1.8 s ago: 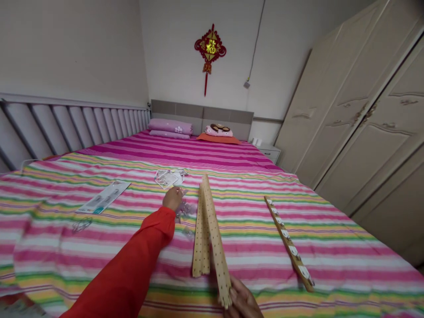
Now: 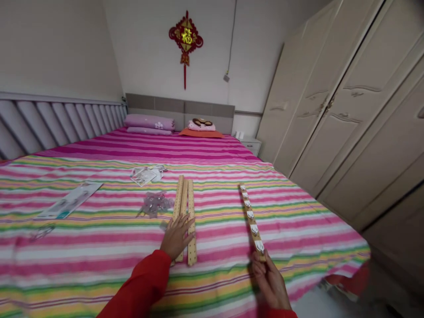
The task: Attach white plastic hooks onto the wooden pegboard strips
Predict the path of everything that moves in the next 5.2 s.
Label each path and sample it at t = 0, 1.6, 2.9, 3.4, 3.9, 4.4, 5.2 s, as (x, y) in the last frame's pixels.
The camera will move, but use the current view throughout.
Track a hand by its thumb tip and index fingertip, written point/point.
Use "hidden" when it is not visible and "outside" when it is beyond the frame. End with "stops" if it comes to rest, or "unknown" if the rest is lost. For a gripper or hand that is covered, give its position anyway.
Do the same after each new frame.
wooden pegboard strip: (251, 220) (167, 209) (180, 234) (178, 231) (188, 225) (201, 217) (201, 218)
left hand: (194, 232)/(196, 219) (162, 192)/(167, 196) (161, 186)/(164, 186) (160, 185)/(162, 192) (164, 187)/(165, 188) (171, 198)/(174, 192) (195, 260)/(192, 237)
right hand: (261, 249)/(261, 252) (173, 231)/(173, 224) unknown

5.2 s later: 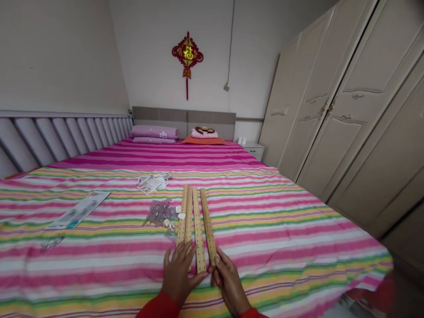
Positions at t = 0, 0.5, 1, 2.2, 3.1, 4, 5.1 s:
left hand: (203, 271)/(199, 246) (190, 272)/(193, 249) (200, 265)/(196, 249) (185, 264)/(187, 249) (184, 264)/(186, 249) (188, 268)/(190, 250) (176, 231)/(177, 224)

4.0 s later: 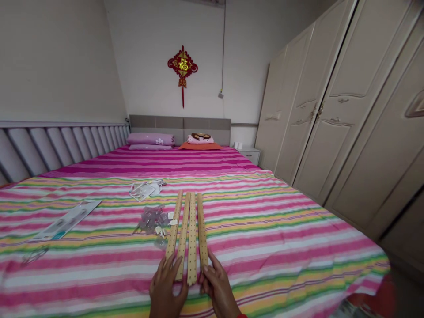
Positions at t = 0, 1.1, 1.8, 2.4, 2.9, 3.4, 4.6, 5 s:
left hand: (179, 278)/(182, 258) (167, 238)/(168, 231) (160, 286)/(162, 279) (172, 300)/(172, 277) (60, 253)/(129, 261) (128, 225)/(140, 251) unknown
right hand: (205, 264)/(207, 248) (209, 263)/(208, 251) (213, 279)/(207, 269) (211, 305)/(203, 299) (321, 249)/(250, 248) (242, 216)/(235, 242) (217, 241)/(213, 271) (204, 249)/(204, 254)

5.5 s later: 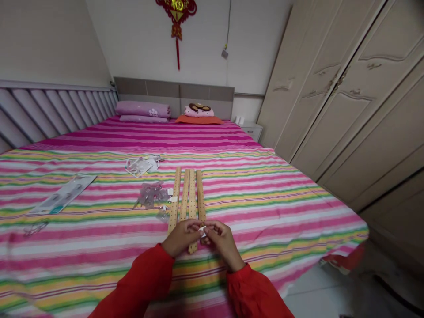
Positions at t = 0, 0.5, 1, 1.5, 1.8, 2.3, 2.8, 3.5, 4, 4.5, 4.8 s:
left hand: (206, 233)/(205, 224) (208, 243)/(208, 230) (203, 241)/(204, 233) (202, 240)/(204, 239) (200, 240)/(202, 235) (195, 229)/(199, 223) (198, 223)/(199, 223) (198, 226)/(199, 223) (169, 205)/(172, 202) (170, 199)/(176, 200) (169, 205)/(177, 198)
right hand: (204, 227)/(204, 225) (205, 224)/(206, 223) (206, 223)/(204, 219) (206, 223)/(202, 222) (205, 222)/(200, 224) (210, 218)/(209, 223) (206, 220)/(212, 233) (207, 223)/(210, 230) (204, 214)/(206, 220) (195, 209)/(195, 212) (191, 208)/(191, 211)

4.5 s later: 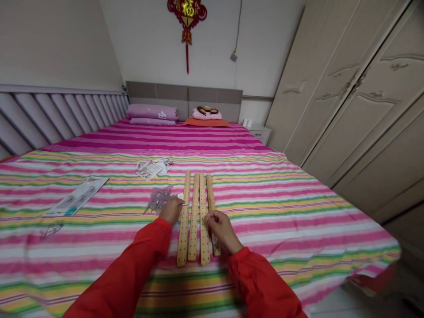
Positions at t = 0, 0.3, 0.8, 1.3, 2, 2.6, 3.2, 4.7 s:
white plastic hook: (184, 205) (185, 206) (190, 202) (211, 217) (215, 221) stops
left hand: (181, 205)/(186, 206) (179, 211)/(187, 204) (192, 205)/(191, 203) (212, 215)/(208, 217) (209, 220)/(212, 218) (209, 220)/(212, 217) (211, 221)/(214, 217) (174, 214)/(175, 212)
right hand: (207, 217)/(207, 220) (204, 215)/(203, 219) (207, 209)/(206, 211) (213, 211)/(213, 214) (216, 216)/(217, 217) (215, 216)/(217, 217) (215, 216)/(218, 217) (219, 215)/(219, 216)

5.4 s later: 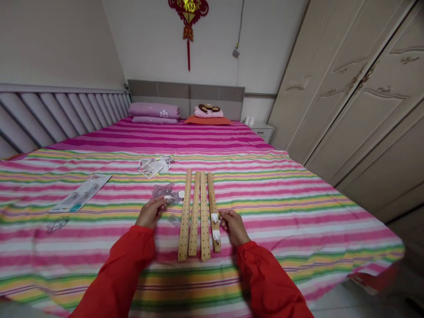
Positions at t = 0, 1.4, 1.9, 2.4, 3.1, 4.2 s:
white plastic hook: (168, 199) (175, 203) (202, 209) (205, 209) (209, 208) (213, 202)
left hand: (168, 199)/(166, 198) (175, 206)/(172, 203) (204, 211)/(201, 209) (216, 220)/(215, 214) (213, 208)/(207, 207) (209, 201)/(208, 205)
right hand: (221, 211)/(221, 212) (186, 201)/(182, 198) (205, 205)/(203, 204) (210, 212)/(200, 203) (215, 204)/(215, 205) (215, 200)/(217, 200)

